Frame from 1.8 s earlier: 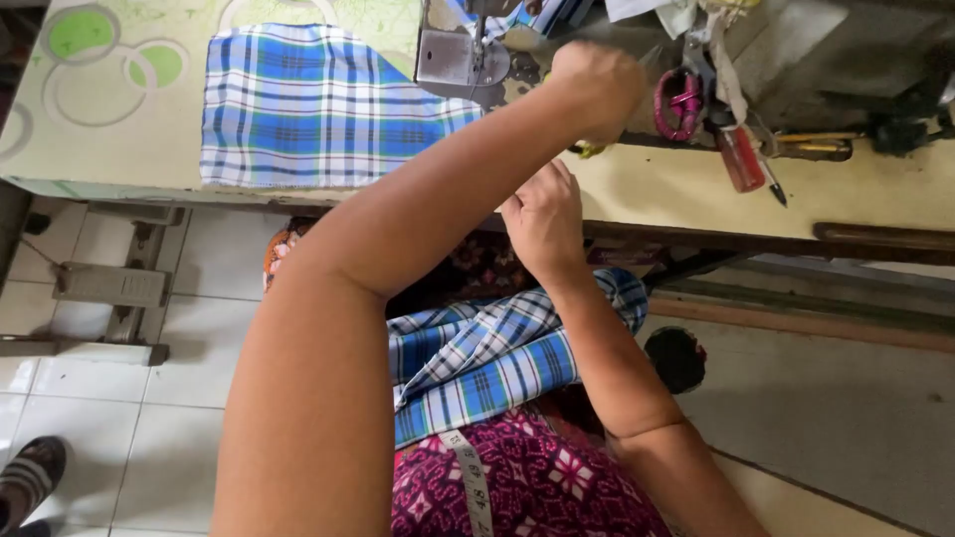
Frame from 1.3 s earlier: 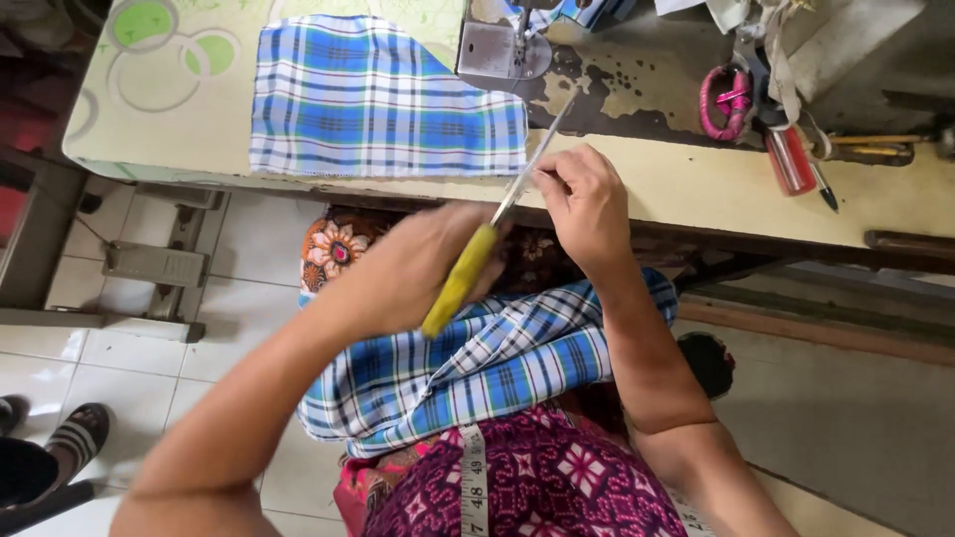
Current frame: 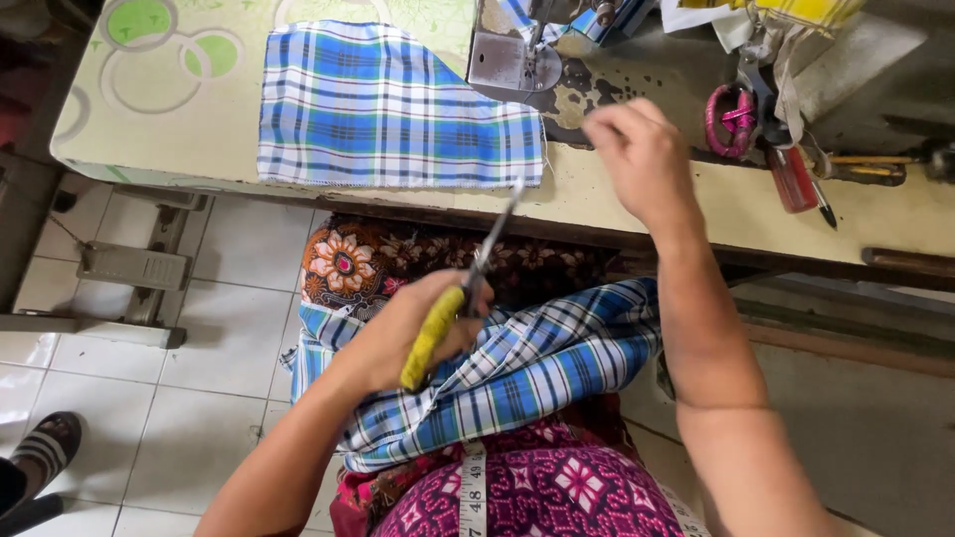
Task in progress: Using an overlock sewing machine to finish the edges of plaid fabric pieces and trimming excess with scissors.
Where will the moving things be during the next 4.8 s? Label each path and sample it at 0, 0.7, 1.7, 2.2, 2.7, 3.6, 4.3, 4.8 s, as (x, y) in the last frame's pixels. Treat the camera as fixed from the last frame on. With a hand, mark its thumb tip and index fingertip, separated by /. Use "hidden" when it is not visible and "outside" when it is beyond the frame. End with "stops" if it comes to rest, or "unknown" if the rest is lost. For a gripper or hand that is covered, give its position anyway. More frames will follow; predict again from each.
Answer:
yellow-handled scissors: (469, 283) (491, 264) (632, 139) (671, 132) stops
small blue plaid fabric piece: (382, 113) (426, 92) (418, 84) (430, 86) (274, 27) (291, 37) stops
large blue plaid garment: (485, 370) (485, 370) (485, 370) (485, 370) (485, 370) (566, 503) (505, 339) (589, 371)
left hand: (474, 329)/(484, 310) (509, 294)/(511, 290) (611, 158)/(613, 132) (490, 137)/(484, 89) (367, 31)/outside (492, 343)/(504, 258) (433, 177)/(445, 182) (368, 330)/(378, 304)
right hand: (588, 128)/(587, 132) (574, 148)/(571, 146) (680, 208)/(701, 162) (604, 216)/(599, 187) (573, 265)/(565, 252) (673, 228)/(703, 222) (618, 146)/(607, 126) (897, 402)/(871, 346)

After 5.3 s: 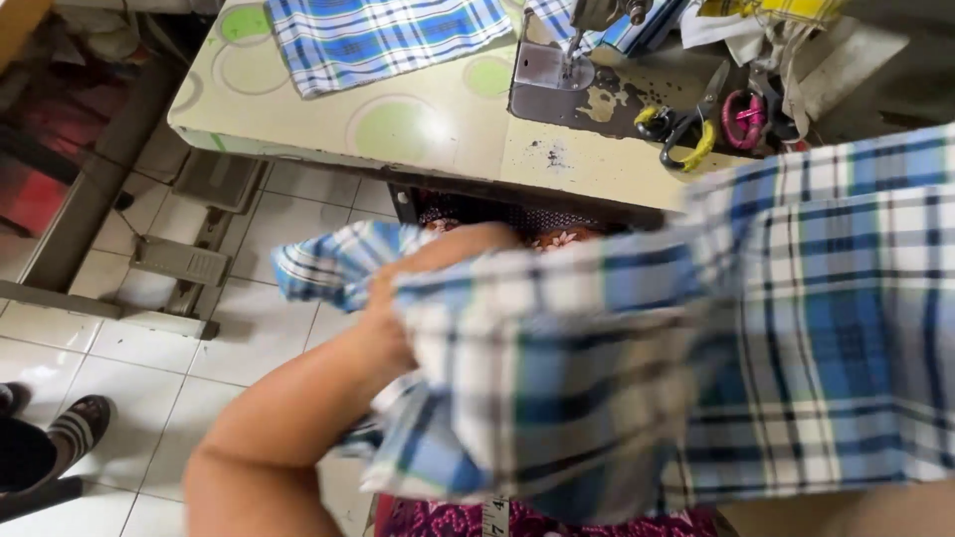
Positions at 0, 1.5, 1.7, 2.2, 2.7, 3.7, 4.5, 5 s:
large blue plaid garment: (642, 343) (485, 272) (484, 265) (494, 260) (501, 255) (498, 257) (476, 253) (500, 254)
left hand: (426, 297)/(415, 299) (489, 128)/(475, 121) (507, 151)/(494, 145) (515, 158)/(518, 145) (501, 150)/(496, 118) (417, 113)/(427, 101) (451, 103)/(458, 90) (514, 125)/(521, 122)
right hand: (794, 255)/(781, 234) (530, 151)/(540, 157) (518, 156)/(542, 157) (517, 176)/(533, 164) (529, 150)/(527, 142) (541, 179)/(543, 170) (501, 169)/(507, 131) (545, 162)/(526, 169)

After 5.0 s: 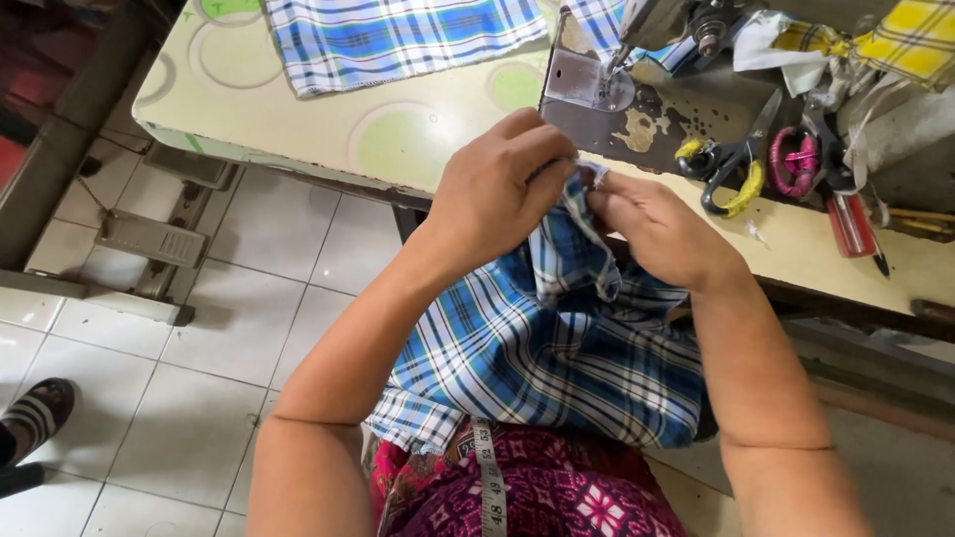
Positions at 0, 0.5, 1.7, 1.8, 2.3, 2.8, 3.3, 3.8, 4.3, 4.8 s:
large blue plaid garment: (545, 328) (539, 339) (528, 364) (530, 366) (532, 358) (536, 336) (527, 325) (519, 328) (520, 347) (454, 341)
left hand: (567, 162)/(573, 157) (612, 210)/(618, 209) (605, 296)/(594, 298) (604, 300)/(591, 301) (568, 261)/(563, 263) (511, 171)/(503, 183) (452, 167)/(442, 180) (442, 161)/(445, 159) (244, 175)/(259, 164) (242, 58)/(233, 62)
right hand: (593, 202)/(566, 205) (553, 238)/(543, 261) (566, 307)/(563, 306) (568, 310)/(564, 309) (618, 322)/(585, 315) (593, 277)/(577, 239) (594, 220)/(590, 214) (565, 250)/(569, 243) (588, 329)/(583, 319) (564, 420)/(570, 408)

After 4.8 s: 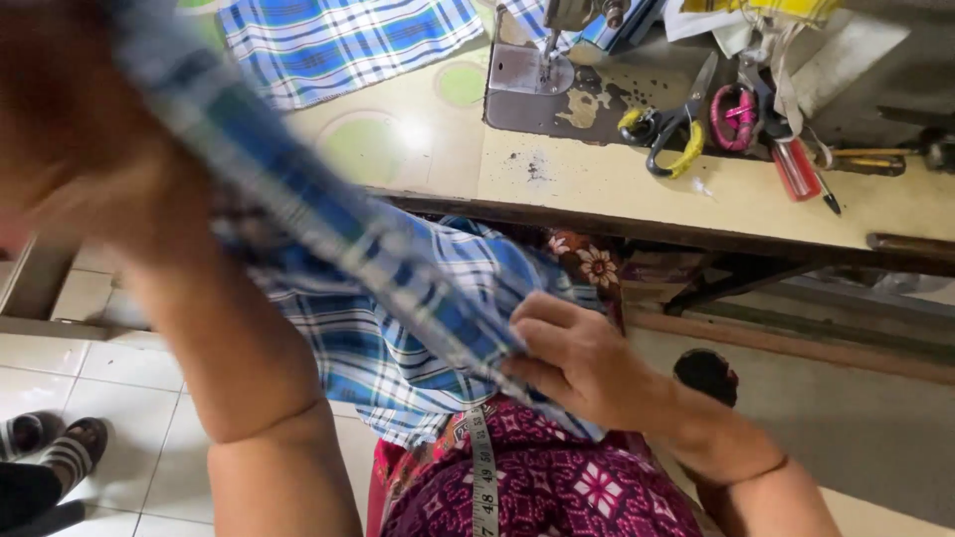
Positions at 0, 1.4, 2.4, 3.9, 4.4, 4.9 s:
large blue plaid garment: (395, 298) (412, 250) (408, 272) (436, 251) (439, 246) (441, 237)
left hand: (180, 71)/(175, 76) (57, 5)/(97, 30) (169, 5)/(154, 61) (375, 87)/(387, 92) (382, 87)/(394, 91) (388, 86)/(400, 91)
right hand: (507, 362)/(514, 352) (643, 317)/(662, 292) (583, 348)/(568, 324) (492, 158)/(503, 110) (561, 97)/(567, 79) (580, 87)/(581, 79)

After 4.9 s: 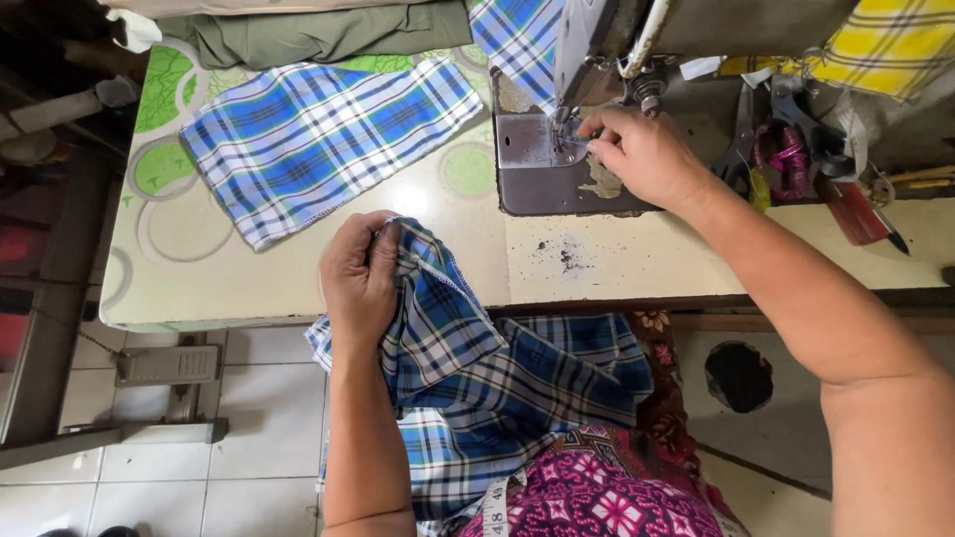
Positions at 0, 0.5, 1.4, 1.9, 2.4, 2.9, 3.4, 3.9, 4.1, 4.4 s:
large blue plaid garment: (477, 380) (479, 384) (476, 462) outside (477, 339) (459, 366) stops
left hand: (388, 220)/(400, 218) (388, 223)/(402, 219) (496, 385)/(483, 344) outside (389, 194)/(403, 149) (570, 313)/(559, 250) (556, 238)/(542, 236) (548, 243)/(575, 228) (554, 244)/(543, 235) (571, 252)/(546, 232)
right hand: (590, 150)/(590, 141) (590, 154)/(581, 163) (579, 332)/(552, 330) (864, 519)/(895, 533) (567, 177)/(580, 188) (574, 169)/(570, 155) (576, 168)/(562, 161) (558, 177)/(543, 165) stops

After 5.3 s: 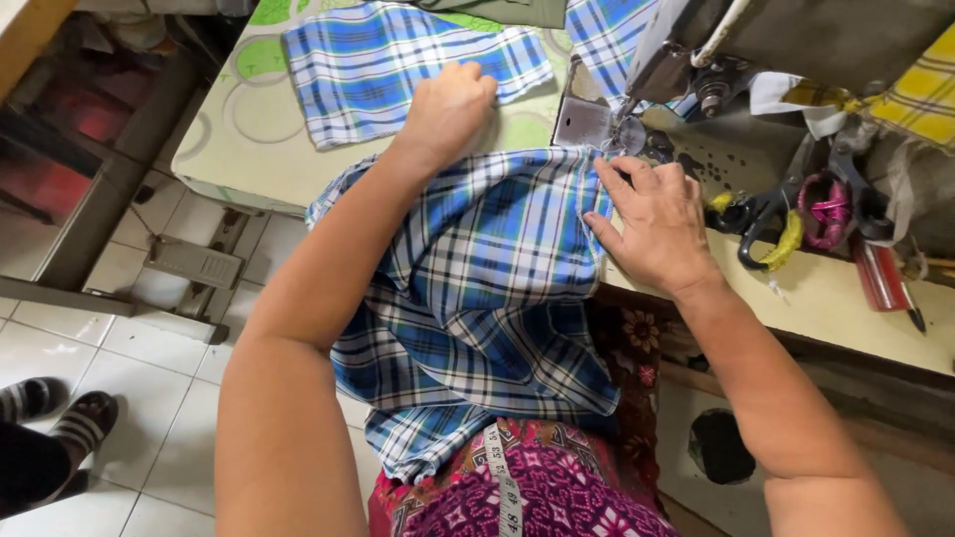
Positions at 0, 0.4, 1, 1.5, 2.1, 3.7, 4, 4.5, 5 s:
small blue plaid fabric piece: (400, 69) (431, 98) (450, 167) (441, 156) (434, 124) (438, 475) (538, 292) (538, 270) (533, 270)
large blue plaid garment: (477, 306) (480, 308) (472, 335) (477, 330) (482, 328) (480, 284) (416, 338) (428, 328) (423, 335)
left hand: (485, 108)/(474, 111) (450, 63)/(459, 88) (538, 235)/(538, 247) (582, 200)/(587, 206) (558, 190)/(588, 186) (318, 358)/(414, 277) (619, 183)/(614, 179) (601, 177)/(581, 165) (603, 183)/(581, 160)
right hand: (589, 218)/(598, 162) (588, 218)/(597, 163) (586, 222)/(599, 174) (594, 227)/(601, 182) (587, 229)/(602, 184) (590, 232)/(606, 171) (620, 230)/(621, 214) (633, 236)/(618, 183) (630, 230)/(633, 185)

